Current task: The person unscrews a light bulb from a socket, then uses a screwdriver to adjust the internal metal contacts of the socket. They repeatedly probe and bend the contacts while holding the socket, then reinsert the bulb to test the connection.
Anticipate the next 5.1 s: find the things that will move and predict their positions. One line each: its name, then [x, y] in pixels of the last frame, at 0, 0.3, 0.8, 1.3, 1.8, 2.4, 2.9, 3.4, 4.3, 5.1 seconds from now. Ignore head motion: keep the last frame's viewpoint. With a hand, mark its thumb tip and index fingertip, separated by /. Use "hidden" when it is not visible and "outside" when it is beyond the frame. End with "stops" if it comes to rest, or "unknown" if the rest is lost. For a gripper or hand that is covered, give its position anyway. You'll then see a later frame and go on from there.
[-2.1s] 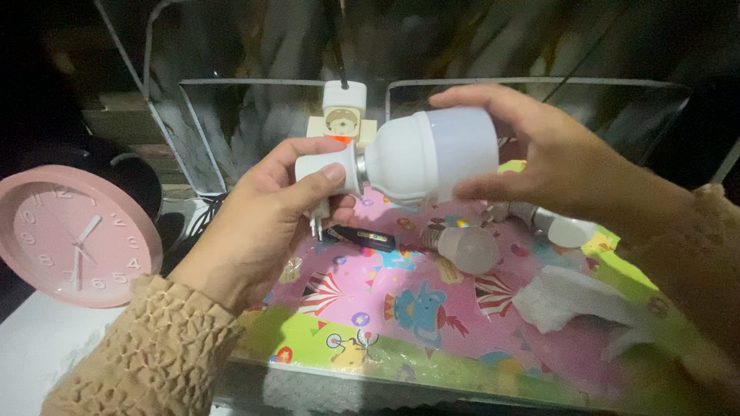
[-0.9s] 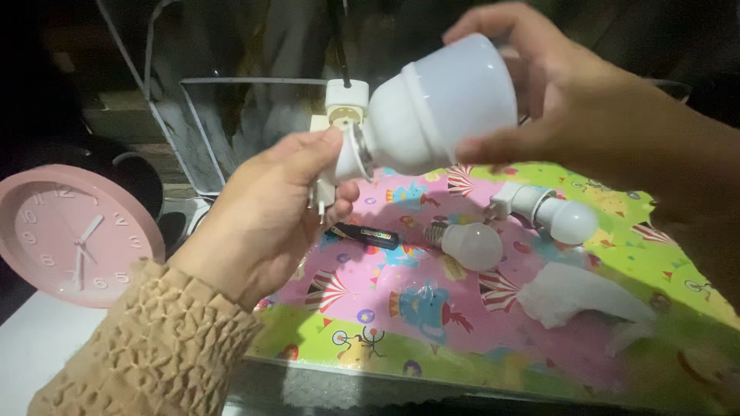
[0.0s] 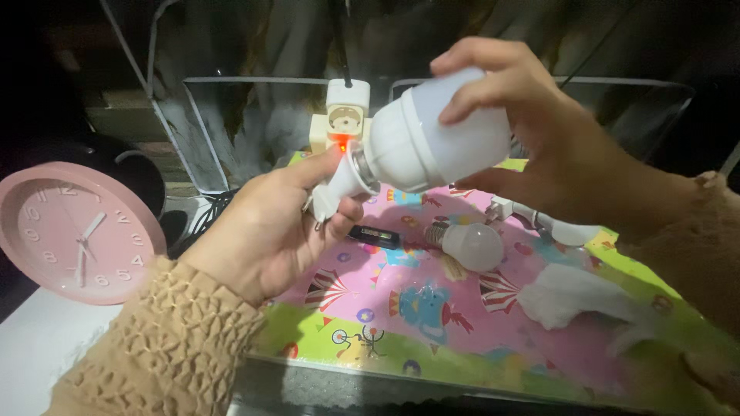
large white LED bulb: [437, 133] [447, 149] [435, 128] [451, 139] [452, 140] [454, 120] [470, 175] [443, 118] [426, 105] [420, 114]
white plug-in socket with green switch: [343, 180] [341, 153] [329, 136] [340, 131] [342, 136] [343, 119] [402, 126] [385, 79] [367, 90] [362, 94]
left hand: [336, 150]/[356, 164] [357, 144]/[355, 129] [346, 135]/[332, 102] [355, 126]/[343, 99] [362, 131]/[348, 111] [372, 111]/[350, 77] [387, 143]/[391, 127] [362, 162]/[308, 147] [369, 149]/[331, 134] [369, 144]/[334, 129]
right hand: [460, 193]/[450, 119] [470, 144]/[442, 114] [517, 86]/[458, 148] [512, 71]/[443, 126] [507, 116]/[452, 144] [497, 85]/[444, 106] [450, 98]/[425, 85] [399, 89]/[390, 65] [371, 98]/[365, 72] [372, 107]/[365, 79]

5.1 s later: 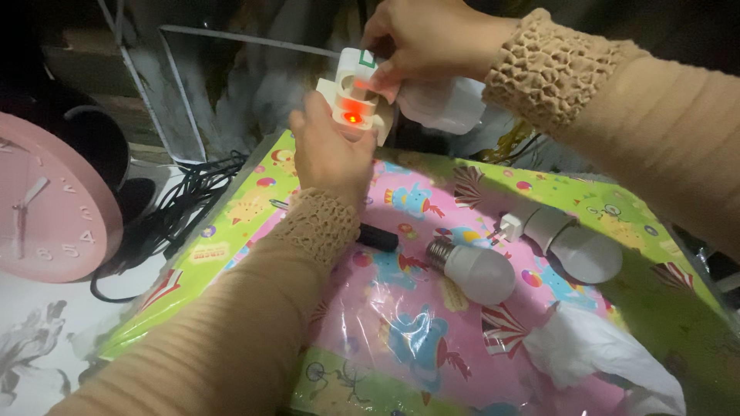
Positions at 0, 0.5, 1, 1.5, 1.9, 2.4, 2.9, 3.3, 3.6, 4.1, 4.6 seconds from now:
large white LED bulb: [442, 104] [439, 105] [439, 119] [456, 123] stops
white plug-in socket with green switch: [372, 69] [370, 73] [370, 95] [378, 96] [387, 98] stops
white plug-in bulb socket: [538, 225] [538, 225] [538, 225] [538, 225] [538, 225] [538, 225] [538, 225] [538, 225] [538, 225] [615, 237] [636, 363]
small white bulb: [590, 254] [590, 254] [590, 254] [590, 254] [590, 254] [590, 254] [590, 254] [590, 254] [590, 254] [727, 294] outside
small white bulb with silver base: [475, 272] [475, 272] [475, 272] [475, 272] [475, 272] [475, 272] [497, 274] [504, 235] [480, 249] [504, 294] [504, 294]
crumpled white tissue: [595, 352] [595, 352] [595, 352] [595, 352] [595, 352] [595, 352] [599, 362] [685, 343] [665, 354] stops
left hand: [373, 134]/[330, 110] [373, 131]/[330, 114] [351, 94]/[325, 65] [362, 75]/[366, 73] [356, 75]/[358, 70] [348, 84]/[328, 50] [499, 319]/[551, 255] [557, 289]/[513, 229] [530, 290]/[479, 239] [602, 321]/[532, 221] outside/[683, 412]
right hand: [380, 88]/[375, 49] [379, 91]/[371, 56] [489, 117]/[468, 95] [517, 236]/[487, 207] [542, 253]/[508, 217] [627, 247]/[602, 230] [598, 398]/[576, 330] [705, 374]/[672, 318] [707, 267]/[690, 244] outside outside

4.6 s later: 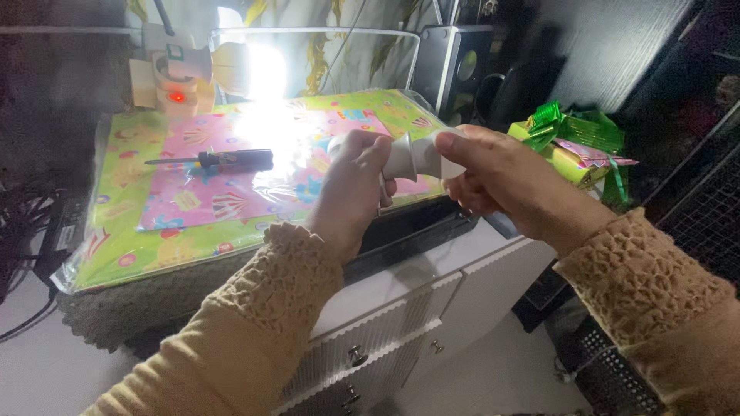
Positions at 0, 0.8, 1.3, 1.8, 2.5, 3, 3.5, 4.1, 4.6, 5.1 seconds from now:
white plug-in bulb socket: [395, 159] [362, 114] [377, 108] [358, 112] [370, 107] [372, 115] [416, 88] [439, 83] [409, 85] [421, 62]
small white bulb: [439, 154] [407, 119] [414, 112] [408, 93] [419, 95] [419, 104] [461, 88] [485, 89] [476, 94] [455, 121]
left hand: [384, 138]/[395, 145] [369, 94]/[377, 95] [384, 82]/[386, 88] [358, 81]/[371, 92] [375, 93]/[371, 78] [379, 102]/[378, 91] [423, 83]/[421, 66] [446, 79]/[445, 53] [414, 62]/[417, 60] [403, 51]/[424, 55]
right hand: [442, 134]/[432, 158] [447, 66]/[415, 111] [421, 76]/[408, 99] [397, 91]/[390, 80] [415, 91]/[402, 80] [416, 107]/[409, 91] [463, 72]/[454, 86] [501, 78]/[491, 80] [476, 98]/[480, 85] [457, 120]/[460, 108]

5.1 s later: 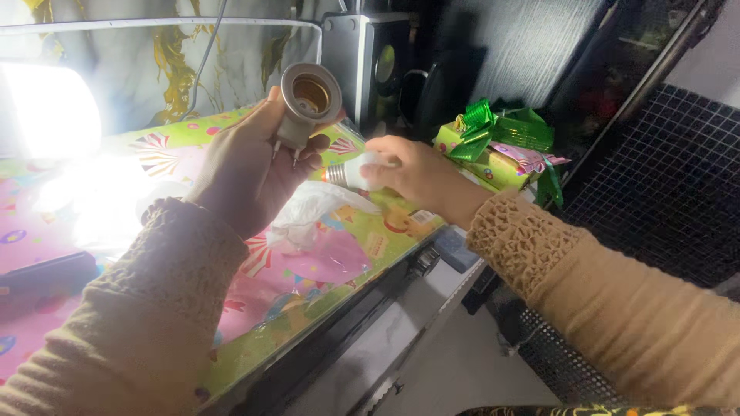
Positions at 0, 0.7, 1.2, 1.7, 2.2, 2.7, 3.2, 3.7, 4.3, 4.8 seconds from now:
white plug-in bulb socket: [309, 98] [292, 79] [258, 65] [150, 62] [202, 54] outside [42, 118] [297, 115] [307, 117] [322, 118]
small white bulb: [364, 172] [338, 172] stops
crumpled white tissue: [312, 209] [312, 209] [312, 209] [262, 153] [239, 177] [216, 202] stops
black-handled screwdriver: [42, 280] [42, 280] [42, 280] [42, 280] [42, 280] [118, 194] [156, 151] [411, 126] [394, 120] [411, 104]
left hand: [273, 95]/[305, 98] [266, 77]/[312, 75] [229, 59]/[270, 64] [111, 33]/[157, 33] [197, 86]/[227, 92] outside outside/[26, 127] [272, 113]/[290, 115] [285, 114]/[309, 116] [287, 109]/[313, 119]
right hand: [366, 172]/[369, 150] [387, 180]/[377, 178] [331, 227]/[323, 180] [280, 170]/[282, 170] [43, 186]/[34, 183] [38, 298]/[29, 273] [193, 138]/[191, 157] [428, 137]/[417, 140] [392, 132]/[397, 119] [411, 113]/[418, 97]

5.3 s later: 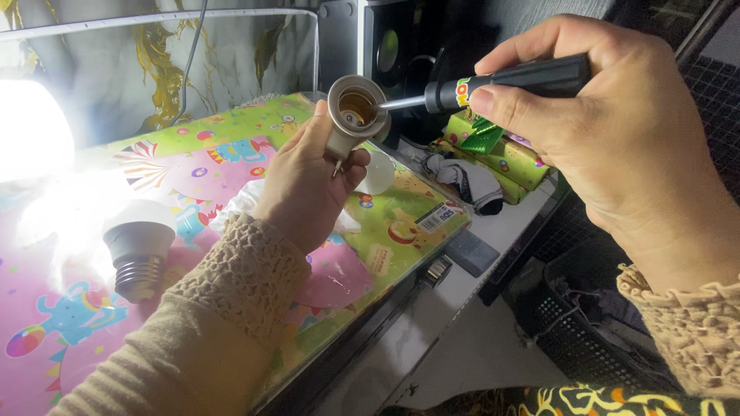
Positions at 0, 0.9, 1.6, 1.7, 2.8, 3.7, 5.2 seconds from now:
white plug-in bulb socket: [355, 111] [365, 111] [368, 116] [363, 113] [371, 116] [372, 114] [374, 130]
black-handled screwdriver: [483, 88] [462, 93] [462, 96] [457, 99] [455, 76] stops
left hand: [318, 106]/[349, 112] [324, 104]/[351, 92] [329, 112]/[353, 96] [327, 112]/[354, 92] [334, 109]/[358, 104] [334, 105]/[356, 103] [349, 114]/[356, 123]
right hand: [476, 98]/[485, 78] [458, 82]/[465, 79] [464, 76]/[465, 88] [459, 76]/[461, 91] [455, 75]/[470, 62] [456, 60]/[471, 62] [457, 73]/[453, 64]

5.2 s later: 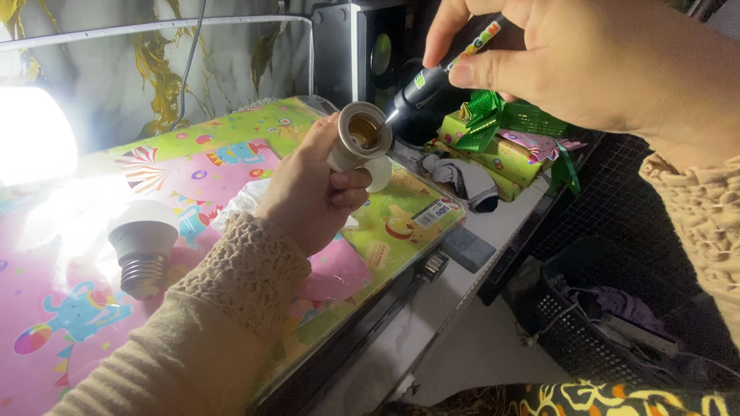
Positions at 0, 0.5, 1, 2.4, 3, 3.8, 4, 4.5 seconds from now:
white plug-in bulb socket: [362, 132] [356, 127] [355, 127] [348, 124] [341, 117] stops
black-handled screwdriver: [439, 74] [421, 60] [428, 69] [434, 67] [411, 52] [426, 68] [426, 76] [433, 74]
left hand: [337, 117]/[344, 125] [332, 112]/[344, 118] [331, 116]/[344, 111] [319, 115]/[329, 110] [317, 109]/[329, 104] [312, 112]/[325, 105] stops
right hand: [441, 73]/[437, 65] [439, 43]/[464, 48] [443, 26]/[442, 31] [445, 59]/[447, 26] [429, 23]/[426, 17] [437, 62]/[455, 40] [445, 51]/[451, 52] [449, 81]/[448, 49]

